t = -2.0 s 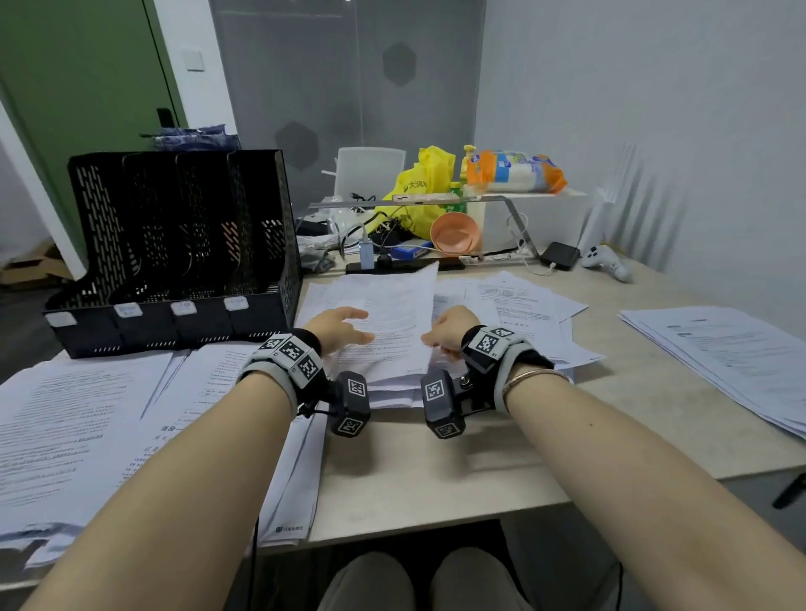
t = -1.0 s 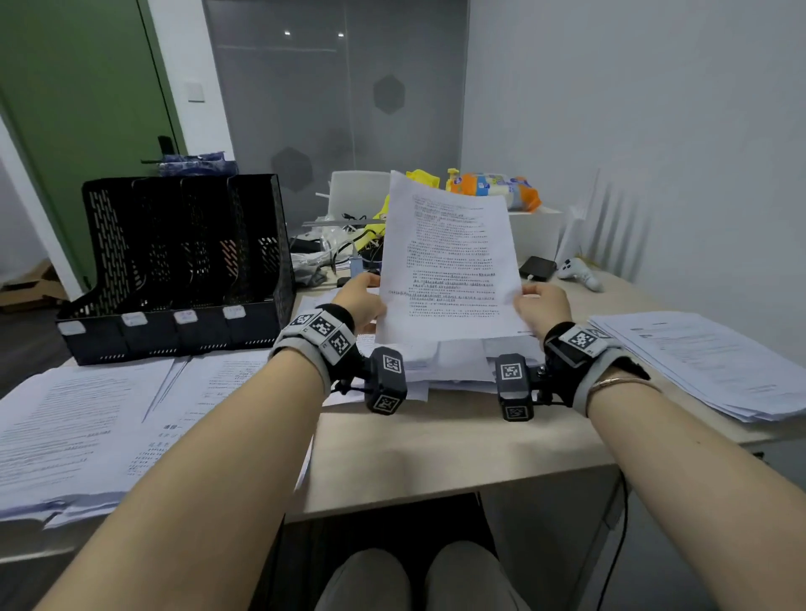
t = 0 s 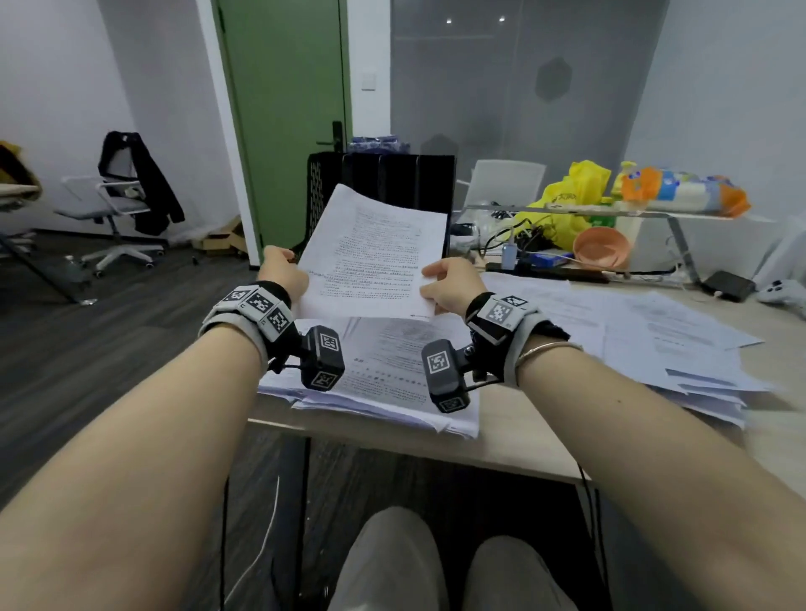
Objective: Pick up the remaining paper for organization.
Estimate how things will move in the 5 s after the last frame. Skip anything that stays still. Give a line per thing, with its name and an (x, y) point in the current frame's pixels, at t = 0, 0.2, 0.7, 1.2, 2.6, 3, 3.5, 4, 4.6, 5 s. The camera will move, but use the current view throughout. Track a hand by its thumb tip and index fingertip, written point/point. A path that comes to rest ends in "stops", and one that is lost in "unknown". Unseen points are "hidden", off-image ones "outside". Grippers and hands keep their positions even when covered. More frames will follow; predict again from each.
printed sheet with dense text: (374, 258) (334, 280) (278, 324) (276, 344) stops
printed sheet with table and heading: hidden hidden (543, 322) (543, 322) (543, 322) (549, 320) (592, 267) (518, 232) (425, 295) (411, 343)
left hand: (296, 270)/(286, 258) (254, 288)/(267, 282) (206, 321)/(225, 304) (241, 333)/(245, 324) (483, 306)/(475, 309) (483, 333)/(471, 336) (497, 298)/(488, 312) (447, 283)/(432, 255) (353, 320)/(379, 302) (330, 357)/(352, 349)
right hand: (424, 288)/(423, 274) (379, 310)/(382, 293) (317, 355)/(324, 341) (312, 379)/(322, 362) (592, 351)/(611, 355) (592, 360)/(604, 359) (668, 314)/(660, 310) (594, 291)/(590, 288) (490, 319)/(495, 317) (479, 365)/(477, 348)

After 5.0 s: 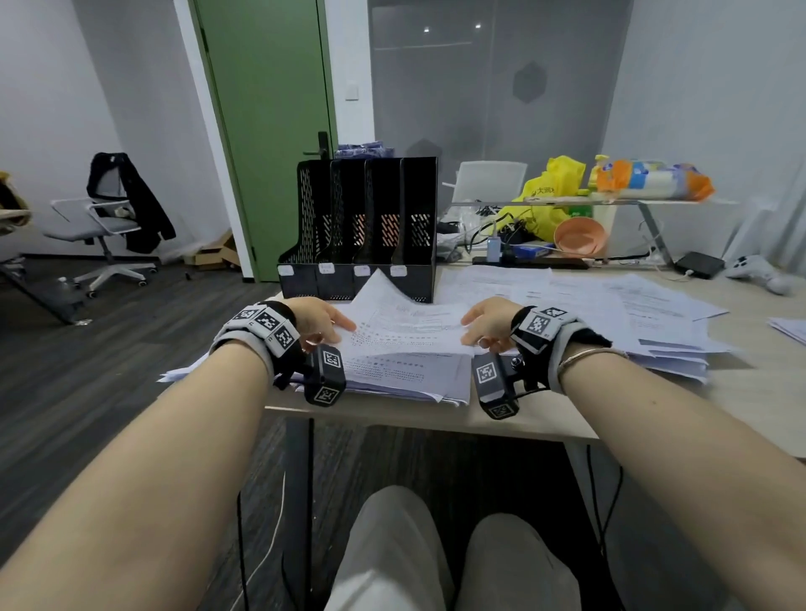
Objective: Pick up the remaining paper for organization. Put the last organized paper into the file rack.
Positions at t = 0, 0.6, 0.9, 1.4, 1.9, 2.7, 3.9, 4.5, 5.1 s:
printed sheet with sparse text: hidden hidden hidden (551, 317) (573, 322) (598, 234) outside outside outside
left hand: (330, 345)/(350, 337) (368, 296)/(361, 302) (424, 270)/(421, 276) (480, 283)/(471, 289) (518, 324)/(501, 319) (539, 274)/(555, 268) outside outside (768, 294)/(763, 288)
right hand: (468, 344)/(465, 330) (458, 349)/(472, 350) (494, 307)/(508, 312) (579, 321)/(604, 317) (625, 357)/(646, 349) (661, 290)/(654, 280) outside outside outside

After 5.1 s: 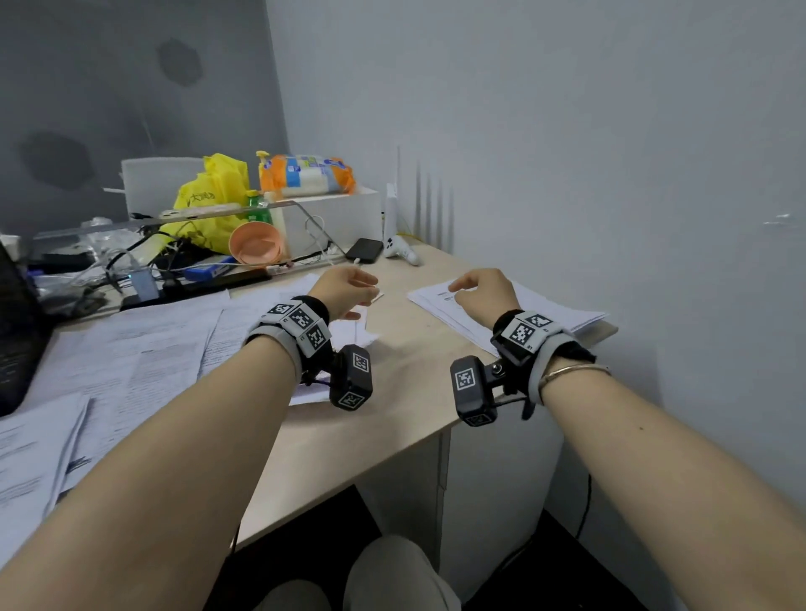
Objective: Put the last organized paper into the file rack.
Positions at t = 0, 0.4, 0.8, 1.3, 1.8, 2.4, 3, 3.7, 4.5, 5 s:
printed sheet with table and heading: (317, 316) (317, 316) (317, 316) (334, 266) (262, 219) (159, 258) (194, 270) (205, 265) (185, 262) (105, 289)
printed sheet with table and heading: hidden hidden hidden hidden (319, 325) (319, 325) (350, 274) (294, 232) (169, 276) (43, 317)
left hand: (378, 290)/(377, 283) (280, 309)/(274, 302) (238, 349)/(214, 347) (252, 354)/(226, 354) (187, 266)/(223, 299) (94, 337)/(119, 324) (123, 337)/(134, 335) (172, 328)/(195, 313) (109, 352)/(106, 313) outside
right hand: (464, 296)/(447, 290) (358, 319)/(362, 321) (337, 348)/(352, 343) (406, 287)/(401, 290) (346, 268)/(339, 272) (344, 334)/(362, 328) (431, 290)/(428, 288) (383, 274)/(377, 271) (292, 324)/(292, 324) (194, 322)/(177, 318)

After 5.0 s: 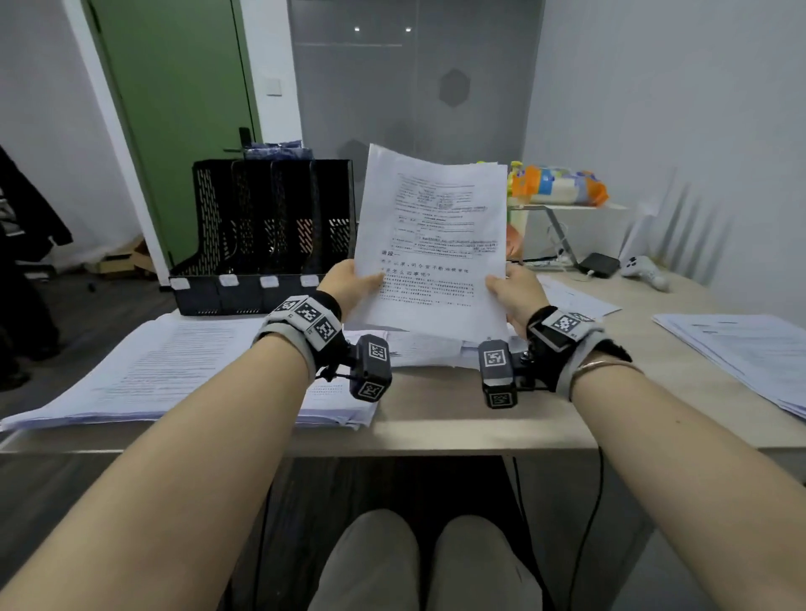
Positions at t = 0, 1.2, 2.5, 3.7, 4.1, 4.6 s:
printed sheet with table and heading: (435, 249) (314, 352) stops
two-column sheet with scribble: hidden (423, 319) (423, 319) (526, 246) (487, 241) (377, 237)
left hand: (384, 273)/(380, 274) (258, 324)/(257, 310) (397, 313)/(386, 316) (455, 309)/(456, 297) (410, 289)/(425, 276) (322, 287)/(329, 282)
right hand: (488, 281)/(476, 276) (367, 369)/(383, 362) (448, 333)/(455, 333) (582, 282)/(590, 263) (547, 284)/(548, 261) (448, 280)/(448, 254)

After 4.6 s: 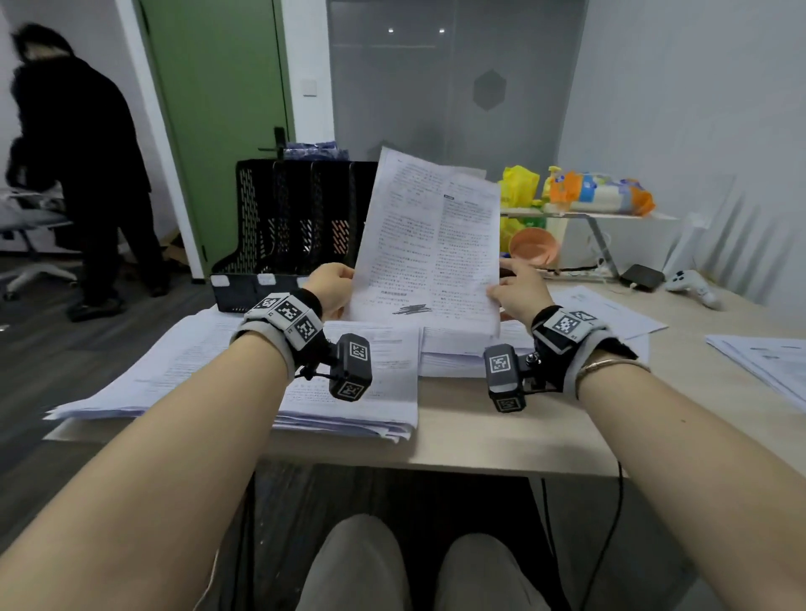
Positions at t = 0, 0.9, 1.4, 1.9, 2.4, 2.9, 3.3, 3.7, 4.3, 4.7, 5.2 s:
two-column sheet with scribble: (428, 246) (554, 264) (542, 230) (479, 226) (392, 200) (376, 212) (404, 210) (438, 211) (473, 211) (478, 219) (472, 216)
printed sheet with table and heading: hidden hidden (459, 318) (459, 318) (459, 318) (452, 314) (525, 273) (617, 235) (587, 213) (576, 213) (543, 234)
left hand: (364, 293)/(371, 287) (474, 299)/(489, 286) (459, 284)/(473, 281) (427, 273)/(436, 270) (379, 263)/(371, 265) (362, 270)/(363, 266) (380, 267)/(380, 268) (410, 269)/(409, 267) (440, 266)/(444, 269) (440, 275)/(452, 235) (466, 259)/(469, 265)
right hand: (492, 291)/(492, 263) (594, 305)/(579, 295) (628, 273)/(617, 287) (537, 303)/(536, 295) (460, 349)/(486, 356) (477, 355)/(488, 353) (580, 316)/(575, 324) (670, 294)/(656, 298) (654, 287)/(645, 290) (643, 286)/(635, 290) (611, 298)/(603, 296)

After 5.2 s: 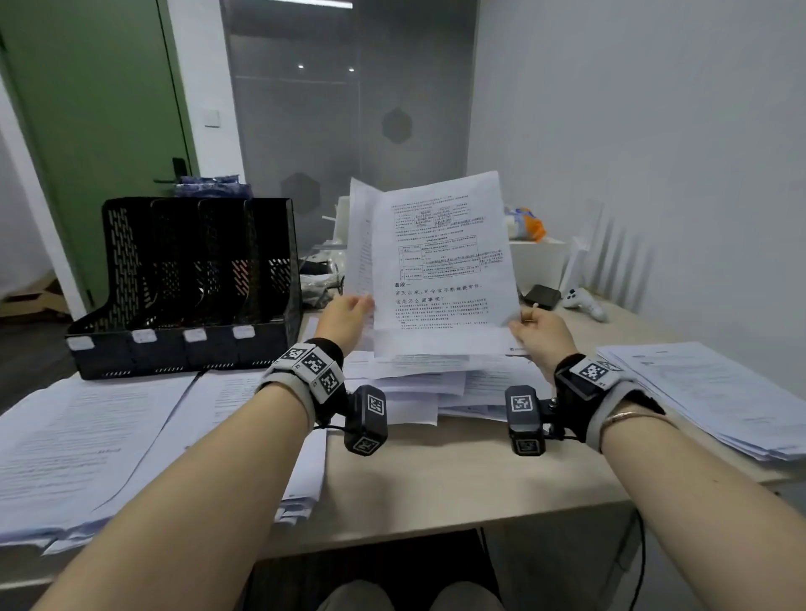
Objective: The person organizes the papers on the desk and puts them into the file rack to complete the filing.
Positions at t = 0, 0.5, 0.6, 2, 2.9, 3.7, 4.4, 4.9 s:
two-column sheet with scribble: (363, 258) (263, 251) (243, 247) (215, 270) (322, 247) (348, 276) (376, 293) (453, 403)
printed sheet with table and heading: (443, 267) (414, 323) (398, 334) (283, 439) stops
printed sheet with dense text: (421, 351) (421, 351) (421, 351) (421, 351) (421, 351) (491, 291) (466, 258) (428, 323)
left hand: (368, 299)/(373, 303) (228, 310)/(227, 278) (211, 306)/(208, 277) (183, 342)/(200, 310) (304, 305)/(309, 282) (326, 322)/(335, 307) (358, 290)/(378, 326) (391, 371)/(384, 373)
right hand: (510, 326)/(502, 325) (488, 364)/(479, 361) (474, 377)/(466, 375) (316, 429)/(353, 438) (469, 357)/(488, 369) (556, 333)/(549, 331) (540, 324)/(532, 319) (514, 357)/(508, 361)

